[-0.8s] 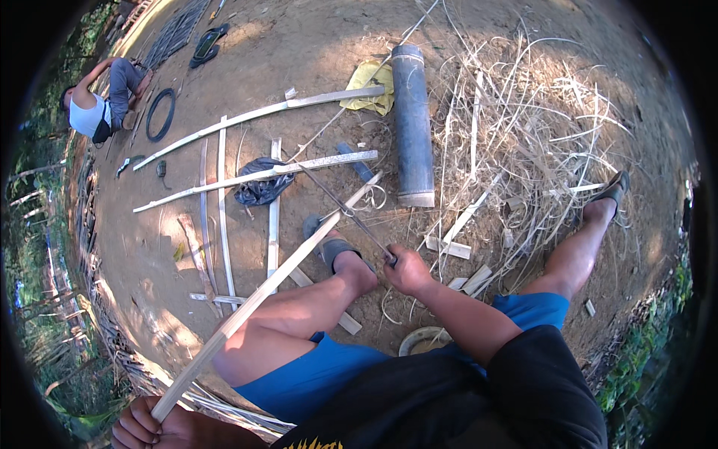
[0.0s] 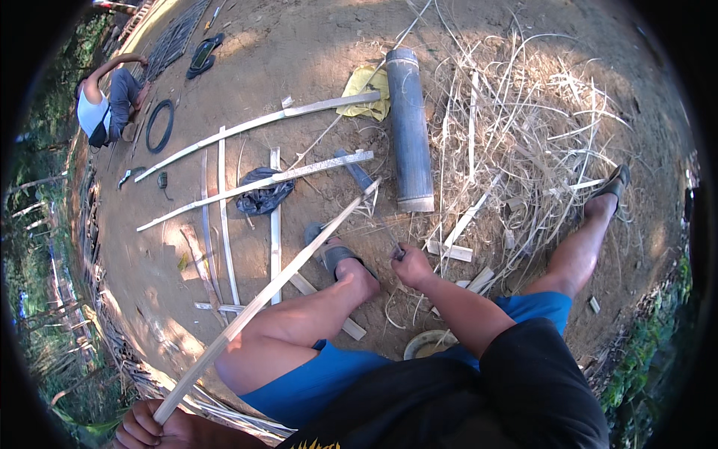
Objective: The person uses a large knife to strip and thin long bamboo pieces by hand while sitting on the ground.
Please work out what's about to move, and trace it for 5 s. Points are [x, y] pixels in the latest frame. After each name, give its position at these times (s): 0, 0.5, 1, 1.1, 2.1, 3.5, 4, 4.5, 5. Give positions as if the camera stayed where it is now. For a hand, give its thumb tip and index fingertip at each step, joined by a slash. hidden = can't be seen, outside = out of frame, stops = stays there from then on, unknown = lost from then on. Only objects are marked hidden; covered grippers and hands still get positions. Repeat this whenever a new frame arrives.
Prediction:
long split bamboo strip: [249, 313] [248, 309] [253, 312] [253, 312] [233, 318] [161, 413] [247, 374] [349, 401] [447, 356]
machete with curved wooden handle: [376, 228] [377, 226] [392, 223] [392, 223] [387, 210] [462, 223] [432, 215] [519, 206] [479, 223]
left hand: outside outside outside outside outside/[124, 438] unknown
right hand: [393, 261]/[393, 257] [397, 264]/[398, 259] [403, 264]/[405, 257] [406, 262]/[407, 256] [401, 248]/[404, 244] [462, 288]/[462, 279] [439, 275]/[439, 266] [498, 254]/[499, 248] [473, 273]/[473, 266]

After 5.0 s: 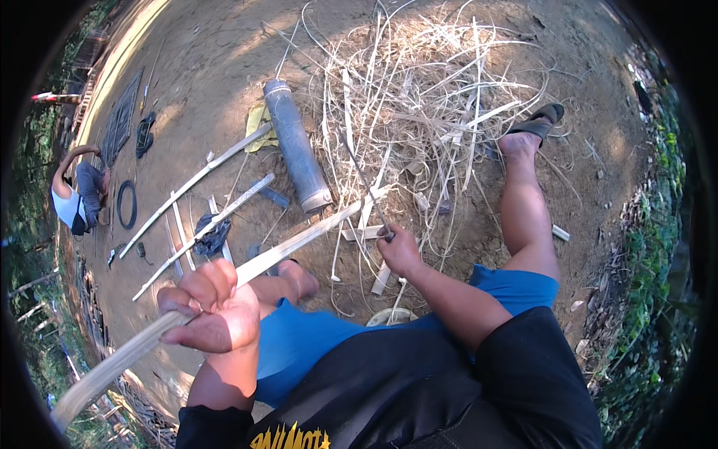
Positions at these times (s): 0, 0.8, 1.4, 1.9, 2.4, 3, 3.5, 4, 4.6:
long split bamboo strip: [224, 282] [219, 253] [232, 254] [230, 249] [203, 256] [169, 263] [169, 343] [176, 351] [184, 350]
machete with curved wooden handle: [370, 196] [352, 197] [394, 209] [379, 215] [404, 214] [462, 130] [515, 84] [531, 114] [556, 193]
left hand: [168, 357]/[193, 311] [132, 279]/[165, 285] [135, 283]/[168, 290] [132, 268]/[164, 282] [94, 297]/[125, 294] [101, 395]/[112, 391] [113, 394]/[125, 393] [116, 393]/[128, 394] [123, 381]/[126, 371]
right hand: [380, 242]/[381, 237] [379, 239]/[380, 232] [401, 238]/[402, 234] [393, 245]/[396, 240] [411, 253]/[415, 252] [423, 166]/[418, 166] [393, 165]/[412, 126] [437, 194]/[433, 140] [430, 290]/[441, 243]

